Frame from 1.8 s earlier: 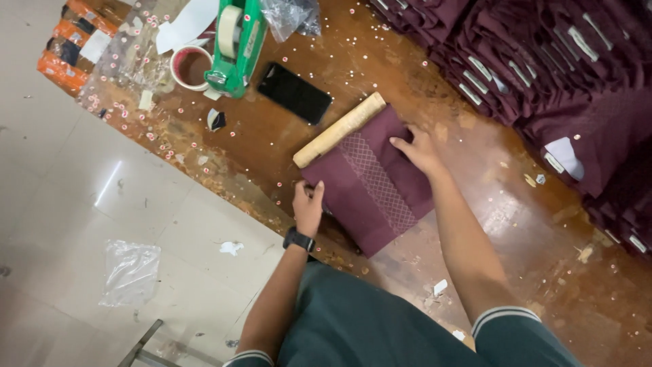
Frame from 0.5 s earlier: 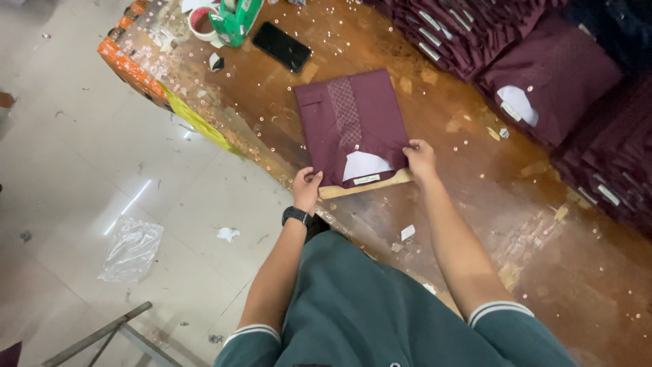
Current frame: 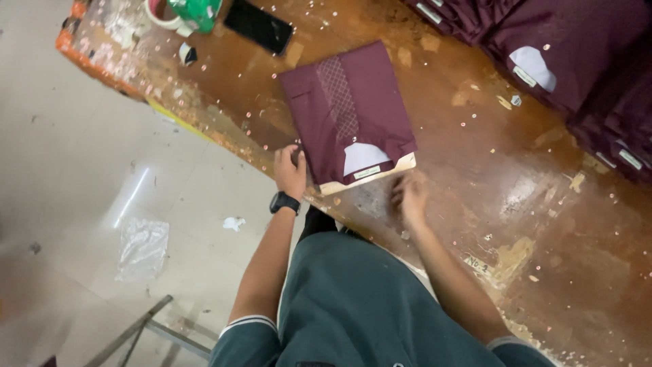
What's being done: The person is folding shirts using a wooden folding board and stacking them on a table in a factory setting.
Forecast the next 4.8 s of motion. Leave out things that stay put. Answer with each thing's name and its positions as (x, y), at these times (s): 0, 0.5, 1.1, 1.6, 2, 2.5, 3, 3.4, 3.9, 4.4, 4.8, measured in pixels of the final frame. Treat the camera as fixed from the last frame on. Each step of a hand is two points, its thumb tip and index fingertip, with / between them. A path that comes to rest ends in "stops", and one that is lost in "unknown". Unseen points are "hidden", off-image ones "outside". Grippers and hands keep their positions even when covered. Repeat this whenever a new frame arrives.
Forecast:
maroon shirt with embroidered placket: (348, 114) (351, 107) (349, 106) (338, 121) (430, 194) (513, 284) (519, 294) (547, 296) (615, 326) (625, 323) outside
wooden folding board: (371, 175) (380, 190) (505, 169) (513, 172) stops
left hand: (300, 152)/(296, 148) (309, 92)/(303, 88) (293, 130)/(286, 132) (308, 149)/(301, 145) (392, 196)/(395, 176) (483, 275)/(481, 248) (491, 284)/(495, 261) (522, 289)/(524, 268) (594, 324)/(584, 296) (609, 326)/(616, 308) outside
right hand: (402, 181)/(399, 179) (393, 210)/(388, 212) (466, 193)/(477, 195) (373, 136)/(378, 134) (454, 215)/(458, 207) (528, 305)/(529, 299) (532, 320)/(534, 314) (576, 323)/(575, 314) (650, 354)/(645, 343) outside outside

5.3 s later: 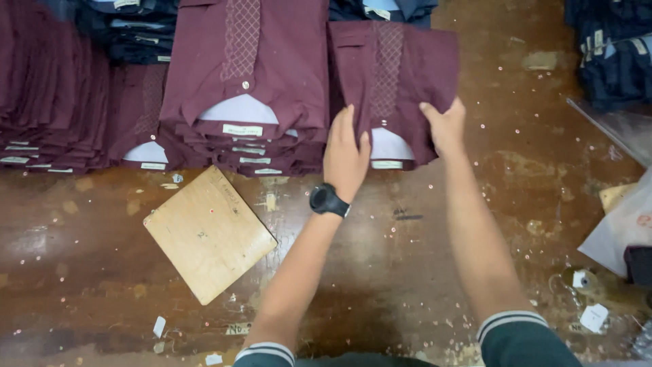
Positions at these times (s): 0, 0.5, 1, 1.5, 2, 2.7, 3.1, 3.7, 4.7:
left hand: (362, 138)/(353, 109) (366, 157)/(363, 130) (357, 174)/(358, 149) (331, 303)/(330, 279) outside outside outside outside outside
right hand: (421, 109)/(434, 93) (374, 79)/(396, 51) (338, 92)/(345, 67) (344, 300)/(346, 274) (318, 362)/(317, 339) outside outside outside outside

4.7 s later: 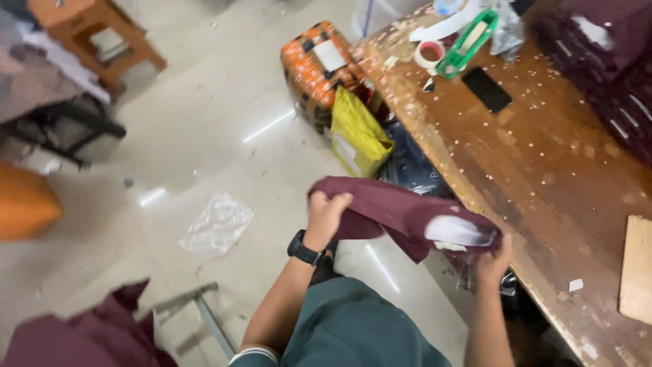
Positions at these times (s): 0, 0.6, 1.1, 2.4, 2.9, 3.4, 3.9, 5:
wooden folding board: (638, 270) (638, 270) (638, 270) (638, 270) outside outside outside (513, 158)
maroon shirt with embroidered placket: (402, 214) (457, 235) (522, 343) (555, 224) (575, 209) (573, 217) (600, 205) (620, 210)
left hand: (353, 197)/(348, 189) (449, 157)/(466, 133) (534, 275)/(521, 270) (562, 146)/(570, 136) (588, 160)/(595, 151) (626, 245)/(638, 241) (508, 167)/(511, 154) (495, 125)/(488, 120)
right hand: (473, 239)/(488, 232) (579, 300)/(580, 299) unknown

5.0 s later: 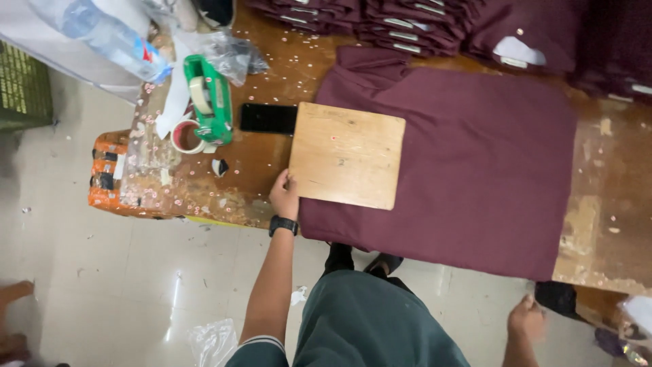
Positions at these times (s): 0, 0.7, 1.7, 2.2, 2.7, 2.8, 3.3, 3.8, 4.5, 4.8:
wooden folding board: (346, 155) (297, 150) stops
maroon shirt with embroidered placket: (448, 168) (467, 188) (459, 137) (449, 115) (455, 141) (451, 151) (461, 169) (451, 172) (419, 171) (395, 167)
left hand: (292, 179)/(286, 171) (334, 276)/(325, 269) (382, 167)/(384, 152) (357, 59)/(336, 59) (348, 157)/(340, 145) (350, 162)/(342, 153) (431, 180)/(427, 168) (551, 240)/(557, 214) (456, 222)/(445, 221) (483, 234)/(455, 210)
right hand: (523, 292)/(526, 297) (531, 284)/(518, 277) (540, 202)/(560, 206) (519, 91)/(525, 75) (548, 186)/(549, 179) (536, 196)/(546, 190) (502, 153)/(511, 137) (576, 154)/(586, 143) (505, 163)/(494, 155) (494, 187)/(481, 182)

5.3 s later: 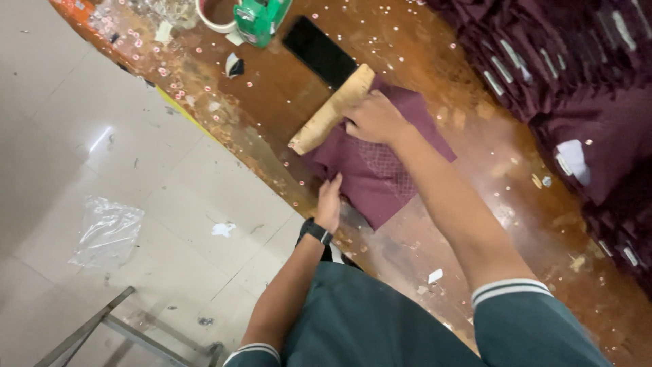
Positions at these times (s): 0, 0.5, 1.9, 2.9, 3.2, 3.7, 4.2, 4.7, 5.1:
wooden folding board: (330, 110) (333, 105) (415, 241) (528, 241) (518, 228) stops
maroon shirt with embroidered placket: (377, 158) (365, 154) (404, 195) (397, 182) (391, 186) (405, 204) (429, 180) outside outside
left hand: (344, 172)/(339, 175) (322, 162)/(306, 165) (359, 217)/(356, 203) (360, 215)/(340, 205) (363, 218)/(347, 215) (362, 190)/(357, 181) (388, 159)/(385, 138) outside outside
right hand: (348, 130)/(351, 121) (388, 108)/(397, 99) (433, 253)/(425, 251) (485, 238)/(497, 238) (438, 197)/(451, 186) (433, 230)/(430, 228) (465, 203)/(501, 188) outside outside

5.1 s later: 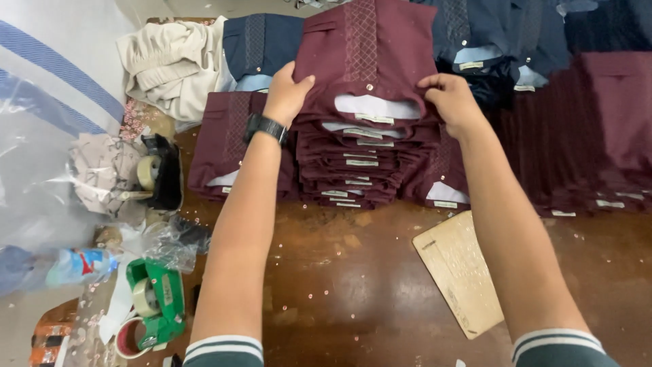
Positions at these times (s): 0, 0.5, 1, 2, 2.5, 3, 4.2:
maroon shirt with embroidered placket: (367, 61) (369, 77) (369, 80) (358, 94) (359, 106) stops
left hand: (312, 75)/(312, 63) (310, 85)/(293, 64) (318, 76)/(293, 65) (312, 107)/(305, 96) (299, 91)/(289, 88) (284, 103)/(285, 102) (281, 114)/(283, 113)
right hand: (431, 96)/(421, 84) (427, 94)/(427, 88) (422, 85)/(427, 82) (401, 101)/(407, 97) (432, 89)/(414, 80) (434, 115)/(421, 106) (438, 136)/(432, 129)

